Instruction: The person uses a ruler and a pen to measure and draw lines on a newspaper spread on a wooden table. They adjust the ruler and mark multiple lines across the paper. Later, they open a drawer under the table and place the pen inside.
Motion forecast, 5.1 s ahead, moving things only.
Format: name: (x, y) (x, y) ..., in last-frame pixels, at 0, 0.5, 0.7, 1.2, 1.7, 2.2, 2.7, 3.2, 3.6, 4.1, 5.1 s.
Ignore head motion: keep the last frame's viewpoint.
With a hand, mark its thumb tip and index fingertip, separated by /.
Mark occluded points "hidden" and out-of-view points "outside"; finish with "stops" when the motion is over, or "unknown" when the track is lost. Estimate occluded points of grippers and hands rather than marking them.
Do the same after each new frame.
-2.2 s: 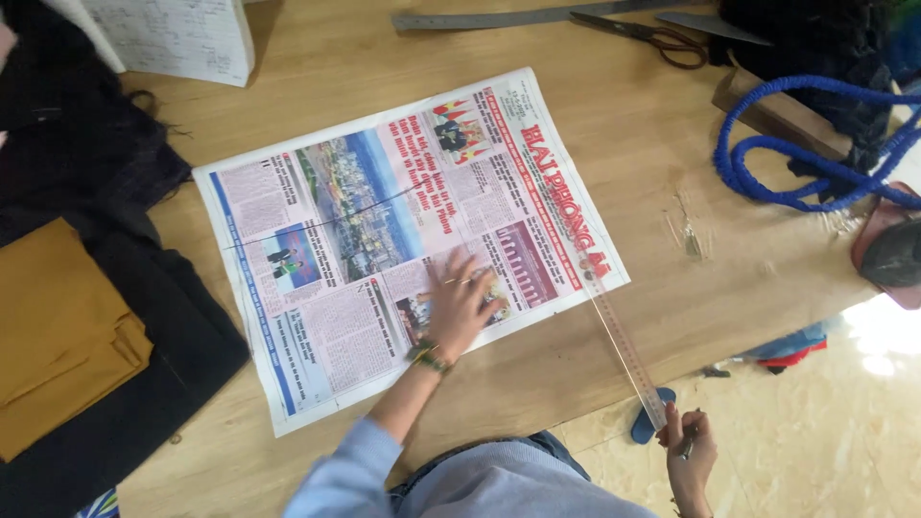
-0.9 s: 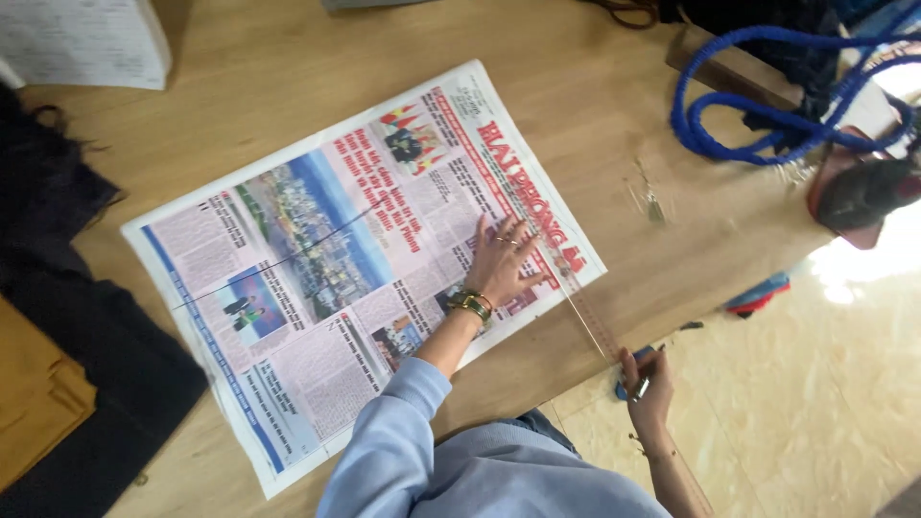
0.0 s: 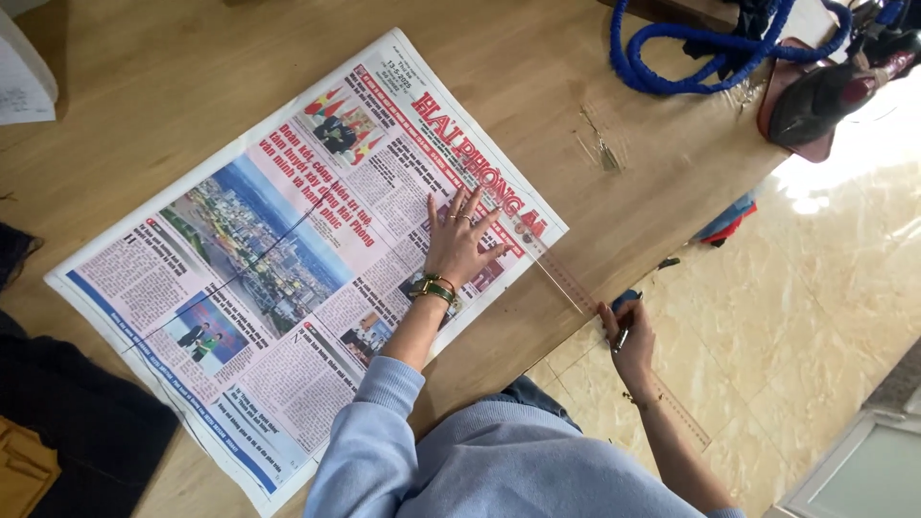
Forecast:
clear plastic ruler with red markings: (577, 298) (576, 299) (574, 299) (574, 297) (574, 298) (575, 300) (574, 298) (579, 291) (575, 293) (531, 248) (515, 225)
black pen: (622, 334) (618, 332) (616, 331) (612, 330) (613, 330) (614, 330) (614, 327) (613, 326) (641, 306) (526, 148) (507, 139)
right hand: (600, 306)/(617, 317) (596, 304)/(611, 315) (595, 302)/(609, 314) (590, 300)/(605, 310) (591, 300)/(606, 310) (589, 302)/(605, 310) (589, 301)/(604, 309) (591, 299)/(604, 308) (627, 282)/(635, 275) (488, 144)/(494, 146) (476, 131)/(485, 137)

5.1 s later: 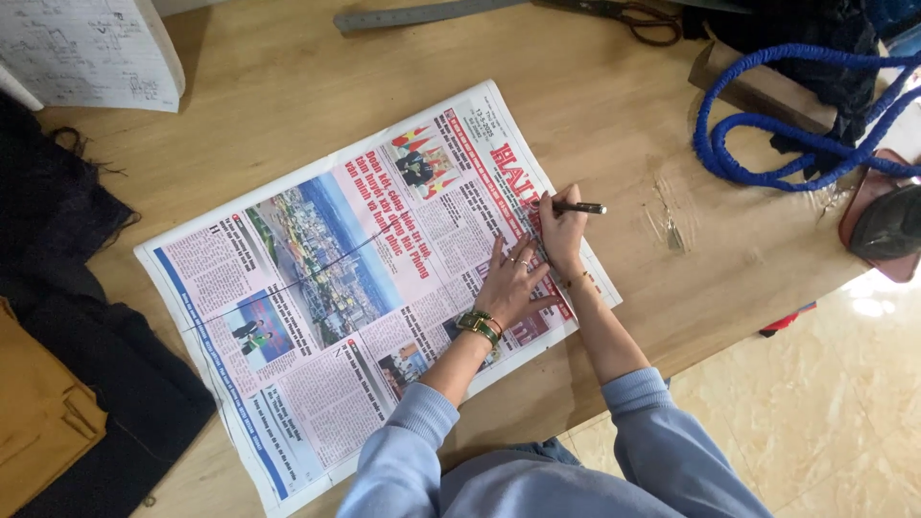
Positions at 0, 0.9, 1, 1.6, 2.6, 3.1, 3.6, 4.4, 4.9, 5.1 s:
clear plastic ruler with red markings: (571, 299) (619, 357) (625, 347) (464, 418) (492, 306) (464, 298) (487, 307) stops
black pen: (576, 207) (671, 446) (680, 443) (547, 437) (549, 299) (525, 300) outside (616, 419) (636, 373) (630, 390)
left hand: (561, 301)/(545, 270) (559, 311)/(564, 270) (565, 356)/(559, 309) (423, 504)/(370, 476) (369, 501)/outside (433, 459)/(383, 466) outside outside (516, 480)/(493, 486) (523, 479)/(504, 483)
right hand: (546, 194)/(553, 201) (643, 423)/(665, 428) (651, 416)/(669, 428) (521, 424)/(532, 426) (519, 297)/(522, 287) (491, 301)/(492, 285) outside (617, 427)/(613, 422) (635, 387)/(629, 359) (634, 400)/(622, 375)

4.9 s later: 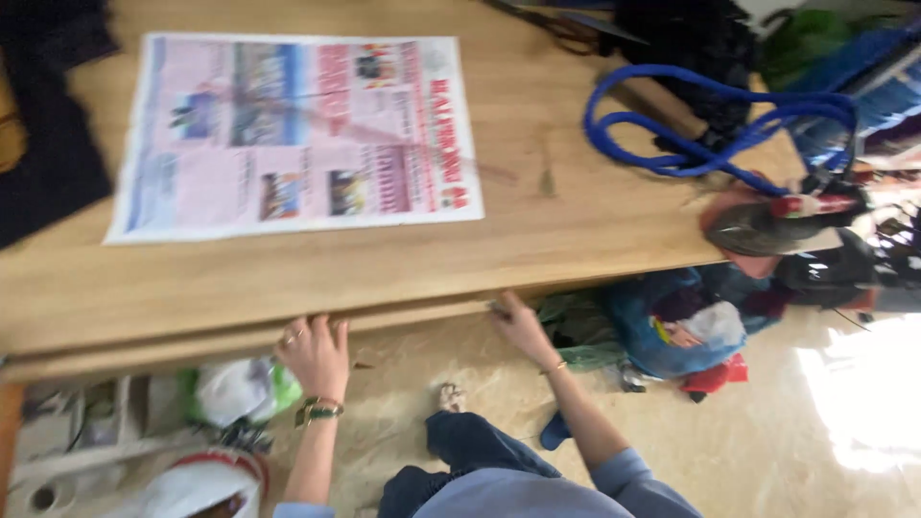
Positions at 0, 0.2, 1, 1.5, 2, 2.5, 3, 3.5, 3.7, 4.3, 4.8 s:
black pen: (498, 309) (485, 319) (519, 443) (535, 495) (531, 499) (521, 495) (513, 418) (572, 380) (591, 368) (641, 336) (669, 419)
wooden drawer of fabric scraps and bags: (259, 342) (284, 332) (258, 417) (255, 446) (251, 444) (255, 443) (253, 387) hidden hidden hidden hidden
wooden drawer of newspapers: hidden hidden hidden hidden hidden hidden hidden hidden (629, 278) (668, 303) (675, 342)
left hand: (344, 325)/(322, 320) (348, 322)/(333, 325) (374, 480)/(356, 476) (323, 491)/(301, 427) (277, 413)/(285, 396) outside/(352, 475) (349, 447)/(338, 398) (393, 334)/(346, 347) (484, 335)/(457, 334) (526, 326)/(491, 319) (548, 433)/(509, 417)
right hand: (492, 319)/(497, 297) (485, 327)/(484, 304) (507, 456)/(516, 440) (519, 511)/(527, 492) (517, 511)/(526, 496) (490, 506)/(526, 478) (497, 422)/(526, 377) (641, 288)/(641, 267) (640, 285)/(639, 269) (655, 339)/(654, 333) (684, 423)/(678, 420)

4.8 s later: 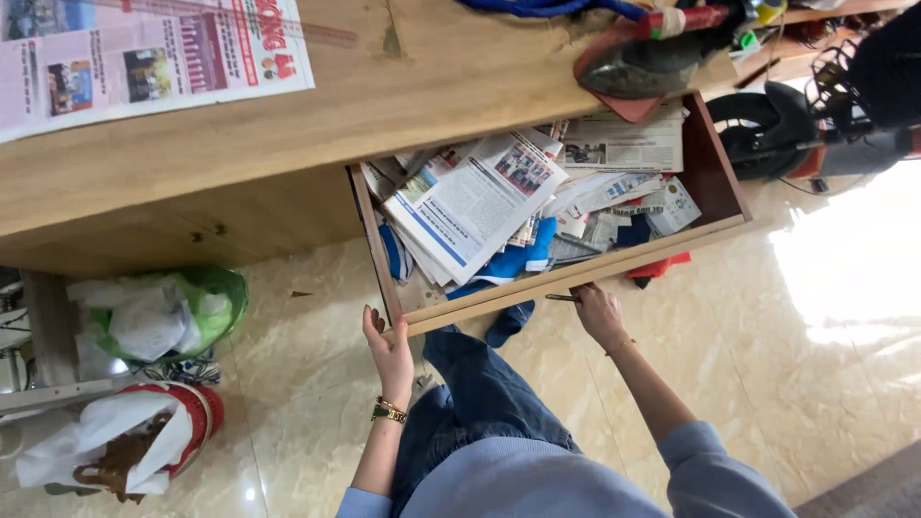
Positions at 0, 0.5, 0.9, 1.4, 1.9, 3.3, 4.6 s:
black pen: (563, 298) (585, 331) (598, 290) (542, 180) (455, 55) hidden (227, 44)
wooden drawer of newspapers: (547, 213) (555, 231) (567, 220) (538, 134) hidden hidden hidden
left hand: (400, 316)/(367, 308) (414, 349)/(382, 334) (403, 324)/(373, 311) (416, 196)/(361, 145) (416, 129)/(397, 75) (396, 36)/outside (291, 210)/(290, 197)
right hand: (576, 299)/(572, 298) (585, 324)/(588, 309) (579, 292)/(583, 293) (538, 196)/(543, 177) (464, 58)/(450, 26) outside (227, 59)/(222, 33)

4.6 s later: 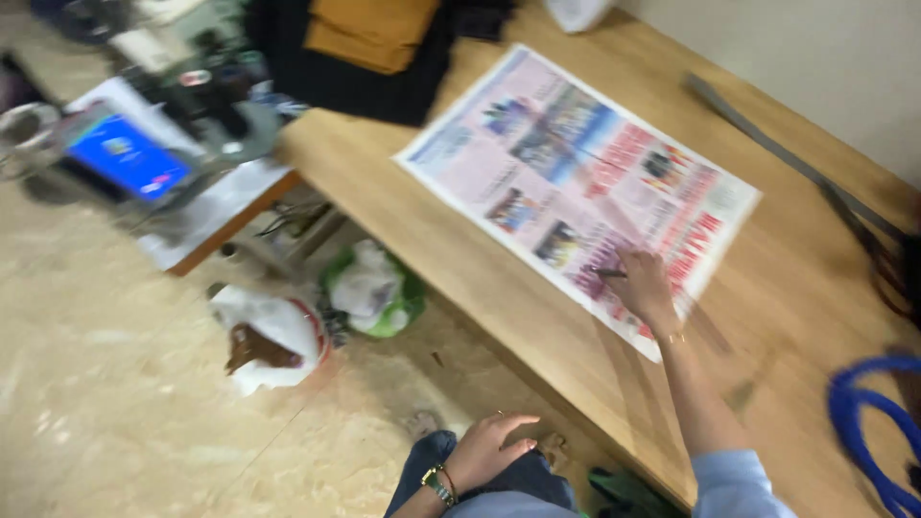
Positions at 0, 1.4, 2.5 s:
black pen: (610, 273) (86, 464) outside
left hand: (534, 446)/(539, 423) outside outside
right hand: (600, 282)/(615, 263) (95, 457)/(81, 444) outside

